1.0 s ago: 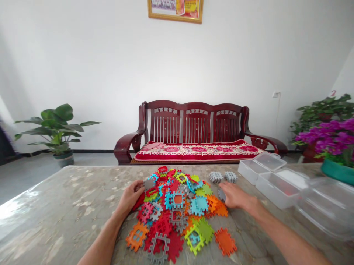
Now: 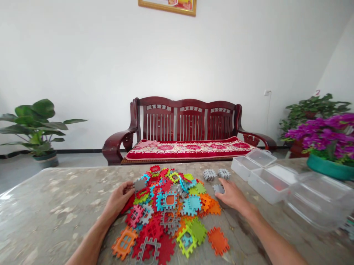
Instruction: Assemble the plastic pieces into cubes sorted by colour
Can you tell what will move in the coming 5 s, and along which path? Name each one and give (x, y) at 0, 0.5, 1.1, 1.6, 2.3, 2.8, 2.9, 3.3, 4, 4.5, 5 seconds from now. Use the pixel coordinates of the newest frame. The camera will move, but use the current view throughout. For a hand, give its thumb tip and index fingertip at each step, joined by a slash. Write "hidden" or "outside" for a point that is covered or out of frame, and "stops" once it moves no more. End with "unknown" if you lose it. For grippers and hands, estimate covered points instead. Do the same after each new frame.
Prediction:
solid grey tile: (218, 188) (220, 187) (210, 170) (209, 172) stops
grey toothed tile: (223, 172) (223, 172) hidden hidden (222, 166) (228, 166) (229, 167) (223, 170) (220, 166) (223, 170) (222, 170)
right hand: (219, 191)/(218, 180) (222, 190)/(222, 176) (210, 170)/(214, 160) (208, 178)/(210, 164) (218, 170)/(220, 162) (227, 171)/(227, 163) (227, 171)/(227, 164) (219, 173)/(220, 163) (218, 170)/(218, 158) (221, 172)/(223, 161) (221, 171)/(223, 162)

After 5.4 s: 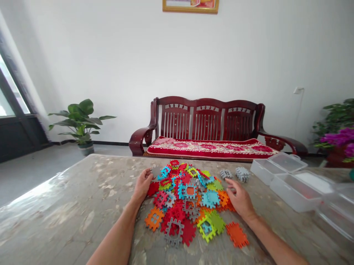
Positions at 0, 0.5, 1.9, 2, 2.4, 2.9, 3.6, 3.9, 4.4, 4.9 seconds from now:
solid grey tile: (155, 173) (154, 172) (193, 188) (192, 190) (223, 169) (226, 172) stops
left hand: (154, 173)/(153, 169) (152, 173)/(152, 167) (191, 183)/(189, 172) (191, 182)/(190, 172) (157, 169)/(155, 164) (149, 175)/(151, 171) (150, 176)/(153, 172) (153, 177)/(156, 173) stops
right hand: (229, 189)/(224, 180) (229, 188)/(224, 185) (196, 198)/(188, 179) (195, 198)/(186, 182) (221, 172)/(225, 165) (226, 174)/(232, 169) (227, 174)/(232, 170) (226, 177)/(224, 174) (204, 187)/(202, 179) (207, 184)/(202, 180)

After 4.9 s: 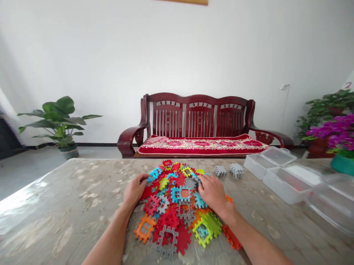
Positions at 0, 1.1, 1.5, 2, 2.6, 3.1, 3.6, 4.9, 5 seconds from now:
solid grey tile: (190, 183) (210, 175) (214, 172) (218, 168) stops
right hand: (202, 183)/(196, 180) (207, 174)/(206, 171) (211, 179)/(210, 179) (216, 171)/(220, 167) (221, 172)/(226, 165) (222, 171)/(226, 166) (204, 182)/(199, 172) (206, 172)/(199, 170) (208, 171)/(202, 168)

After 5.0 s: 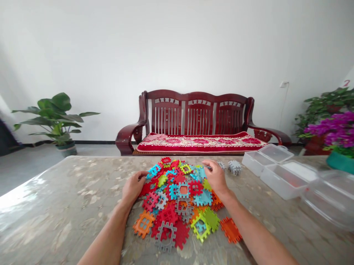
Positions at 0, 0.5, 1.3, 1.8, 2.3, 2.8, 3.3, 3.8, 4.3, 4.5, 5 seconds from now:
orange window tile: (144, 224) (144, 224) (144, 224) (144, 224) (144, 224) (144, 224) (141, 225) (138, 226) (136, 227) stops
lime green arch tile: (201, 227) (201, 227) (201, 227) (201, 227) (201, 227) (201, 227) (201, 228) (196, 221) (192, 227) stops
solid lime green tile: (211, 219) (211, 219) (211, 219) (211, 219) (211, 219) (211, 219) (210, 218) (206, 201) (199, 194) (203, 198) (203, 198)
left hand: (144, 178)/(148, 174) (148, 172)/(150, 172) (177, 178)/(177, 181) (153, 171)/(154, 169) (144, 176)/(147, 173) (146, 174)/(147, 172) (171, 212)/(172, 187) (180, 222)/(187, 213) (164, 186)/(167, 185) (154, 180)/(158, 176) (135, 186)/(140, 176)
right hand: (207, 168)/(201, 164) (204, 170)/(197, 167) (194, 172)/(191, 172) (206, 169)/(203, 165) unknown

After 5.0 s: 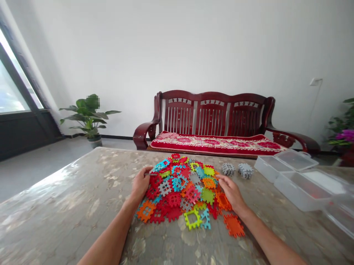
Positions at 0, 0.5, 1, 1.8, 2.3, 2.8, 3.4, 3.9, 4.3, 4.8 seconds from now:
grey window tile: (165, 188) (165, 188) (165, 185) (184, 173) (201, 183) (246, 163) (244, 166) (245, 168) stops
left hand: (147, 177)/(153, 169) (160, 185)/(164, 178) (167, 185)/(165, 180) (181, 174)/(176, 170) (200, 187)/(191, 181) (153, 161)/(149, 156) (138, 169)/(137, 166) (139, 170)/(138, 166) (138, 169)/(140, 166) (153, 173)/(154, 171)
right hand: (219, 179)/(215, 177) (219, 182)/(216, 179) (220, 184)/(216, 180) (212, 182)/(209, 178) (199, 193)/(197, 177) (241, 164)/(246, 159) (241, 167)/(253, 161) (244, 169)/(254, 164) (235, 179)/(234, 173) (233, 183)/(229, 179)

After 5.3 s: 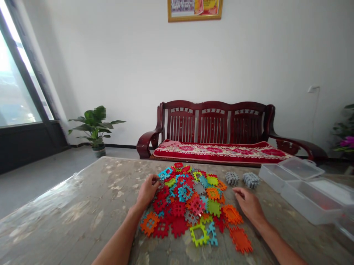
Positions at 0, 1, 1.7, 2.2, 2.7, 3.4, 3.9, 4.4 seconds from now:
left hand: (158, 182)/(159, 180) (188, 166)/(182, 165) (190, 170)/(186, 173) (200, 175)/(196, 176) (202, 169)/(198, 170) (205, 177)/(204, 175) (191, 189)/(198, 182) (156, 185)/(156, 180)
right hand: (237, 193)/(232, 190) (235, 193)/(229, 192) (232, 194)/(224, 194) (231, 194)/(224, 194) (233, 193)/(226, 192) (226, 192)/(222, 189) stops

